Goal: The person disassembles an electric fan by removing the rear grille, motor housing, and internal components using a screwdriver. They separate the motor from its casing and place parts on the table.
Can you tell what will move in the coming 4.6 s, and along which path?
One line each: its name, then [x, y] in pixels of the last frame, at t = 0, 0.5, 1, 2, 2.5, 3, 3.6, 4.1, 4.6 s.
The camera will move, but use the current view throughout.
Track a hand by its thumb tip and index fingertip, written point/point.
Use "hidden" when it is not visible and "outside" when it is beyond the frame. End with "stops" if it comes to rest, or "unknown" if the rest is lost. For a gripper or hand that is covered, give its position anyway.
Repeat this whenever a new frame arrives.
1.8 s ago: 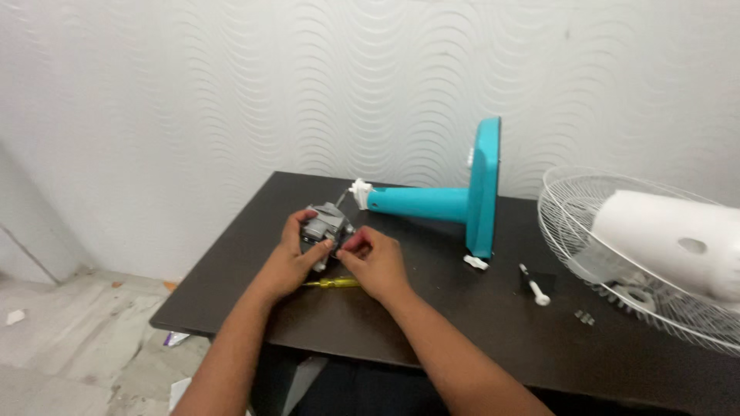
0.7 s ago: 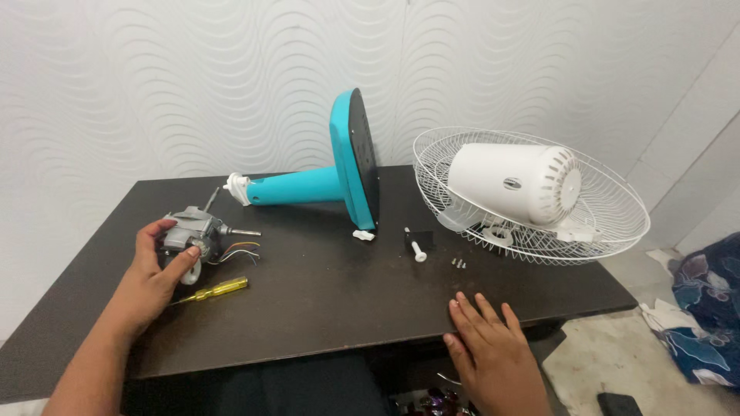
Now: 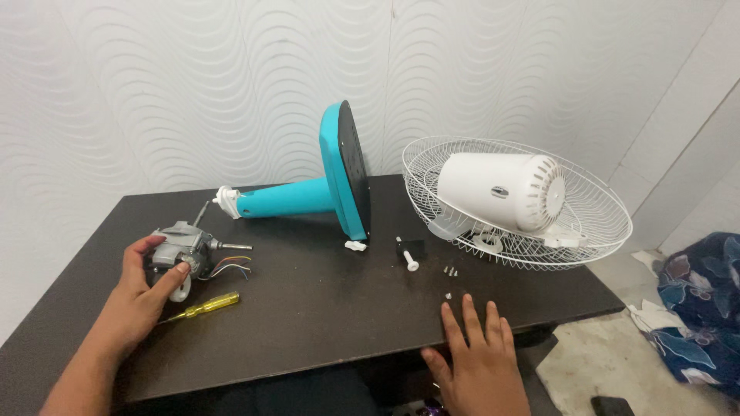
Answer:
grey metal fan motor: [182, 251] [182, 250] [183, 249] [180, 251] [182, 248] [182, 250] [179, 247] [169, 250] [169, 242]
round white plastic gear: [179, 290] [179, 290] [180, 289] [178, 290] [180, 288] [179, 290] [179, 286] [175, 289] [161, 284]
small metal screw: [447, 296] [447, 296] [447, 296] [442, 278] hidden hidden hidden hidden hidden
left hand: [185, 264]/[158, 240] [181, 265]/[156, 243] [182, 263]/[155, 241] [182, 266]/[158, 243] [182, 264]/[159, 241] [181, 266]/[157, 243] [182, 264]/[158, 240] [166, 266]/[156, 244] [153, 255]/[151, 236]
right hand: [425, 345]/[445, 301] [445, 323]/[447, 289] [460, 348]/[463, 311] [437, 317]/[446, 285] [416, 294]/[429, 273] [420, 287]/[435, 270] [398, 306]/[407, 315] [167, 262]/[182, 257] [164, 304]/[170, 266]

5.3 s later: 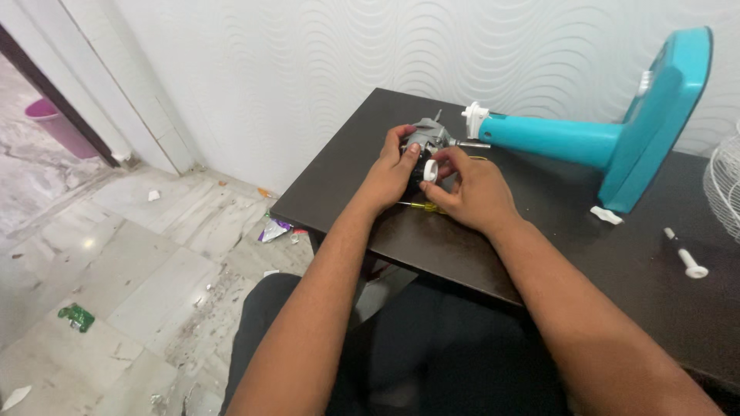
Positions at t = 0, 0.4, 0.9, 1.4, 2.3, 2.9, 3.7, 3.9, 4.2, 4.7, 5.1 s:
grey metal fan motor: [428, 141] [427, 148] [424, 146] [428, 146] [425, 151] [423, 148] [423, 144] [421, 149] [422, 148] [420, 149] [413, 153]
round white plastic gear: [430, 171] [456, 157] [474, 147] [484, 143] [518, 197] [545, 214] stops
right hand: [424, 189]/[436, 161] [445, 170]/[466, 149] [466, 159]/[481, 151] [477, 156]/[485, 147] [509, 203]/[537, 196] [537, 213]/[570, 199] outside outside outside [500, 370]/[428, 357] [451, 161]/[462, 159]

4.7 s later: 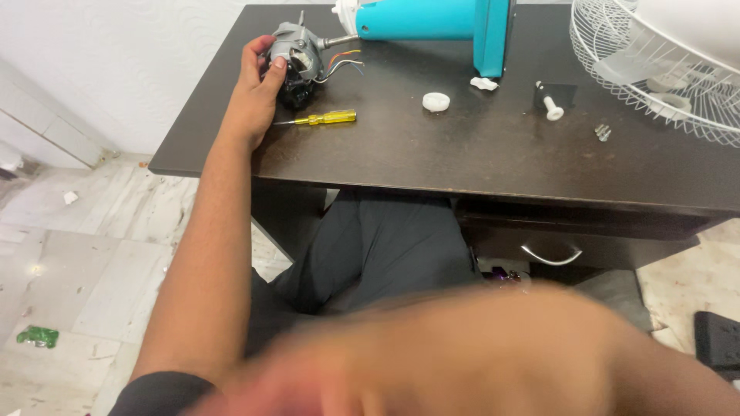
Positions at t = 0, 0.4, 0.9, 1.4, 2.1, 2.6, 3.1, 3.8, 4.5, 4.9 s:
grey metal fan motor: [296, 57] [291, 63] [286, 72] [305, 59] [302, 48] [289, 50] [280, 49] [277, 49] [277, 54] [278, 56]
yellow screwdriver: [323, 118] [323, 118] [323, 118] [323, 118] [323, 118] [320, 104] [343, 47] [343, 56] [333, 70] [337, 68]
left hand: [281, 60]/[272, 39] [279, 66]/[267, 44] [271, 79]/[266, 58] [281, 60]/[285, 42] [306, 77]/[274, 36] [295, 79]/[273, 27] [296, 77]/[268, 24] [300, 84]/[245, 18] [300, 83]/[254, 25] [298, 84]/[254, 24]
right hand: [308, 258]/[272, 269] [303, 54]/[321, 51] [344, 97]/[348, 90] [322, 89]/[338, 69] [320, 92]/[342, 48] [327, 110]/[343, 101] [342, 41]/[347, 47] [341, 49]/[350, 59] [341, 70]/[339, 78] [339, 66]/[335, 61]

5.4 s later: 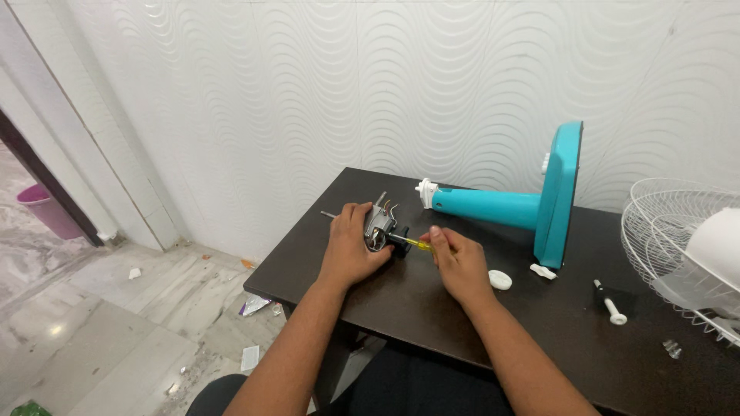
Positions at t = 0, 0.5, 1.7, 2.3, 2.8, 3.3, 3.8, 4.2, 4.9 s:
yellow screwdriver: [421, 244] [427, 245] [427, 245] [421, 247] [424, 245] [424, 246] [422, 247] [439, 251] [421, 259]
left hand: [388, 250]/[368, 204] [389, 250]/[367, 204] [388, 244]/[377, 205] [384, 242]/[376, 207] [384, 242]/[375, 207] [384, 243]/[374, 207] [385, 243]/[375, 208] [387, 246]/[378, 210] [397, 252]/[387, 214]
right hand: [433, 235]/[424, 242] [422, 243]/[425, 241] [421, 243]/[425, 240] [423, 242]/[422, 243] [417, 247]/[418, 243] [418, 240]/[419, 241] [422, 244]/[419, 242] [430, 250]/[428, 244] [403, 251]/[409, 237]

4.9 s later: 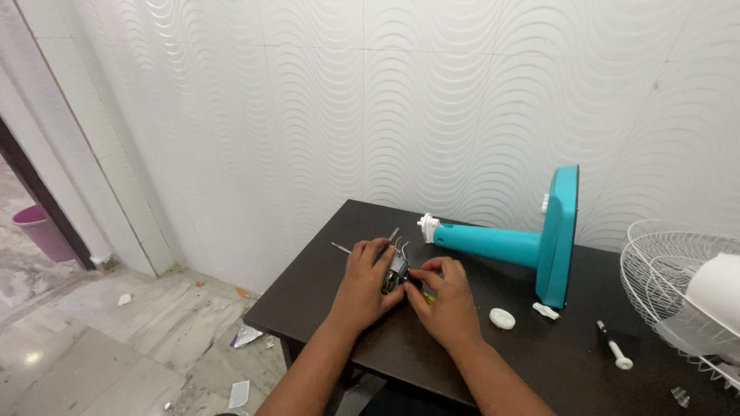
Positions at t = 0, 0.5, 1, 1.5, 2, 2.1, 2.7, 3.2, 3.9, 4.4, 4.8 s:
right hand: [408, 286]/[413, 272] [412, 281]/[418, 275] [413, 282]/[419, 276] [413, 286]/[420, 277] [417, 282]/[421, 277] [416, 282]/[421, 278] stops

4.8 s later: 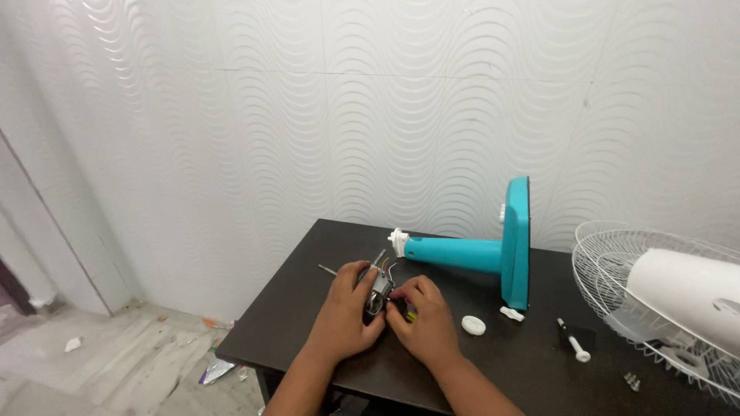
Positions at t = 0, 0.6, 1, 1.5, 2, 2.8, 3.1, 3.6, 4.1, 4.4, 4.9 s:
left hand: [381, 313]/[374, 269] [382, 316]/[376, 272] [381, 318]/[376, 273] [381, 316]/[374, 271] [374, 305]/[384, 278] [376, 300]/[386, 284] [373, 300]/[381, 288] [369, 301]/[379, 292] [376, 293]/[377, 285] stops
right hand: [391, 305]/[398, 297] [393, 302]/[399, 295] [393, 302]/[399, 298] [395, 301]/[400, 292] [387, 310]/[394, 285] [382, 316]/[389, 284] [382, 317]/[387, 284] [384, 318]/[385, 285] [384, 318]/[391, 290] stops

